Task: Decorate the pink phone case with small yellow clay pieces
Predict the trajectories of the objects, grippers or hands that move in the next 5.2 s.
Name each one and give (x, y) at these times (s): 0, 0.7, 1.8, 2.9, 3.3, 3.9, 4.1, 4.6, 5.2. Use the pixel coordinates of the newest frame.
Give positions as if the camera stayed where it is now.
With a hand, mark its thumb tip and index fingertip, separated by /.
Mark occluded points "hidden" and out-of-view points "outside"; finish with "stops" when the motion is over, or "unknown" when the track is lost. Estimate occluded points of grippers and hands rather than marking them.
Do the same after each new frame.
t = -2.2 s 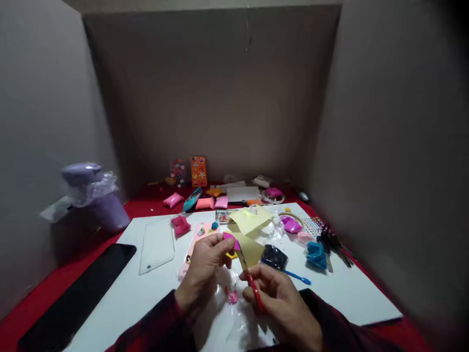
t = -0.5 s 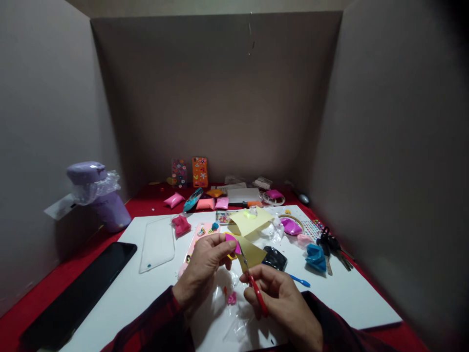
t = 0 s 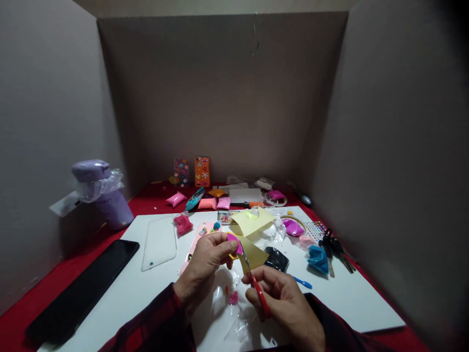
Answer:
magenta petal-shaped piece: (236, 243) (235, 245) (236, 247) (236, 251) (235, 252) (236, 254) stops
pale yellow paper scrap: (254, 256) (251, 261) (249, 264) (244, 271) (243, 272) (242, 274) (242, 274) (242, 278) (241, 280)
left hand: (239, 243)/(240, 250) (240, 244)/(239, 251) (241, 247)/(239, 253) (241, 253)/(239, 257) (241, 255)/(239, 260) (242, 257)/(239, 261) stops
right hand: (243, 290)/(245, 286) (243, 293)/(247, 289) (245, 297)/(247, 287) stops

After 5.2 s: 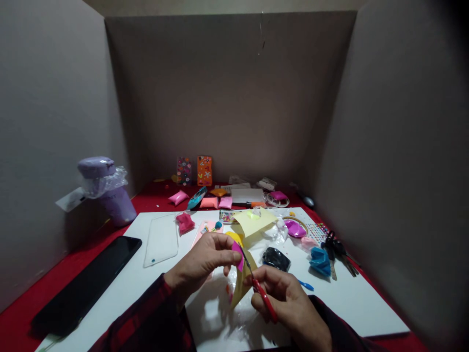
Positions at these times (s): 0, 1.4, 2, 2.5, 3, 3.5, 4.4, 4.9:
red-handled scissors: (256, 282) (255, 284) (255, 286) (255, 286) (255, 287) (280, 256) (270, 252) (284, 239)
pale yellow paper scrap: (243, 279) (242, 280) (242, 282) (242, 282) (242, 283) (252, 272) stops
left hand: (246, 258)/(242, 262) (243, 263)/(238, 265) (242, 264)/(238, 265) (240, 265)/(238, 267) (240, 265)/(236, 266) (240, 250)/(237, 254) (241, 250)/(239, 255) (244, 249)/(238, 258)
right hand: (246, 299)/(249, 292) (247, 303)/(248, 293) (247, 306)/(247, 295) (246, 305)/(248, 295) (246, 303)/(248, 296) (271, 255)/(269, 249) (274, 258)/(263, 240) (290, 245)/(277, 236)

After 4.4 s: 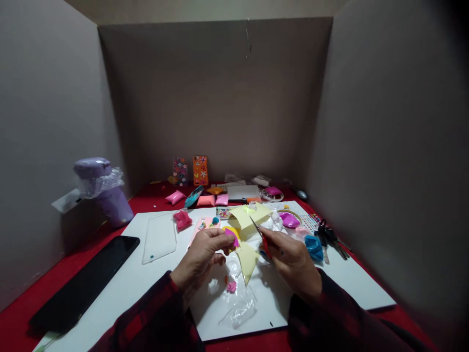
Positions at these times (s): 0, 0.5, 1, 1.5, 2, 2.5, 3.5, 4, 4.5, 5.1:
red-handled scissors: (264, 240) (278, 229) (280, 233) (283, 237) stops
magenta petal-shaped piece: (232, 238) (236, 239) (241, 244) (256, 244) (260, 240) (259, 243) (259, 243) (259, 243) hidden hidden
flattened yellow clay piece: (233, 232) (233, 232) (233, 232) (233, 232) (233, 232) (233, 232) (232, 239) (236, 235) (238, 231) (244, 243)
left hand: (236, 238)/(235, 244) (239, 237)/(234, 247) (244, 243)/(237, 253) (251, 252)/(249, 263) (247, 249)/(250, 263) (241, 241)/(243, 253) (233, 240)/(227, 242) (230, 241)/(229, 242) (239, 234)/(229, 222) (241, 236)/(241, 236)
right hand: (269, 246)/(257, 229) (284, 234)/(272, 227) unknown

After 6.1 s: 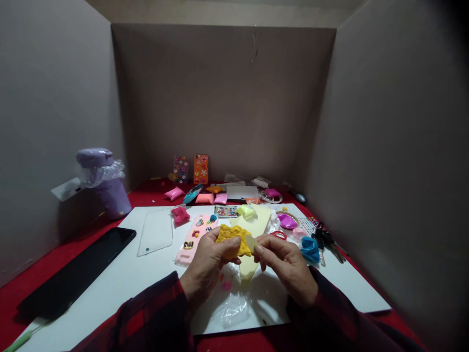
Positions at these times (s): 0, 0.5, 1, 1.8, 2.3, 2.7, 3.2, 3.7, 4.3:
small pale yellow paper petal: (251, 242) (254, 238) (257, 234) (256, 235) (258, 234) (254, 239) (249, 242) stops
flattened yellow clay piece: (236, 241) (240, 242) (246, 245) (243, 250) (243, 247) (240, 250) (244, 256) (244, 261) (240, 257)
left hand: (241, 238)/(243, 234) (238, 230)/(239, 238) (239, 231)/(242, 235) (239, 232)/(240, 240) (239, 232)/(243, 236) (243, 240)/(242, 240) (247, 246)/(246, 243) (248, 245)/(247, 246) (245, 238)/(244, 242)
right hand: (256, 245)/(257, 258) (259, 242)/(259, 255) (261, 240)/(260, 254) (260, 241)/(263, 257) (262, 237)/(259, 249) (262, 240)/(262, 253) (258, 241)/(262, 251) (256, 243)/(261, 254) (255, 244)/(254, 252)

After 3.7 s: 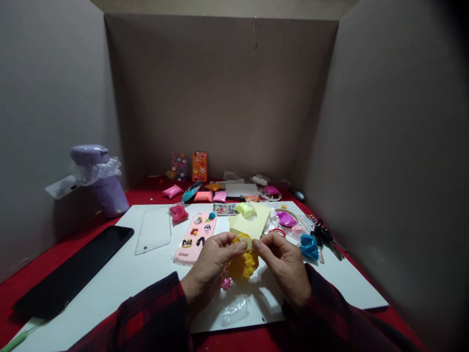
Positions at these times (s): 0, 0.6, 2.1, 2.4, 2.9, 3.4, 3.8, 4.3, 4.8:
right hand: (255, 241)/(260, 252) (254, 242)/(253, 250) (254, 247)/(253, 247) stops

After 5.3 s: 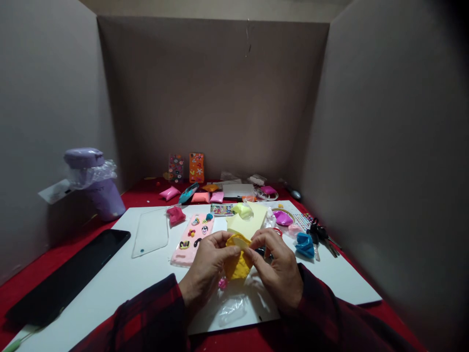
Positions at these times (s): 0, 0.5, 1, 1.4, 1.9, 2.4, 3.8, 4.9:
left hand: (245, 248)/(240, 243) (244, 250)/(240, 243) (243, 251)/(242, 243) (244, 251)/(242, 245) (242, 250)/(240, 244) (242, 247)/(241, 243) (242, 240)/(241, 242) (240, 237)/(241, 243)
right hand: (250, 247)/(252, 253) (251, 247)/(253, 251) (253, 247)/(252, 248) (250, 247)/(254, 251) (247, 249)/(251, 251) (255, 242)/(256, 253) (251, 239)/(248, 244) (249, 245)/(249, 249)

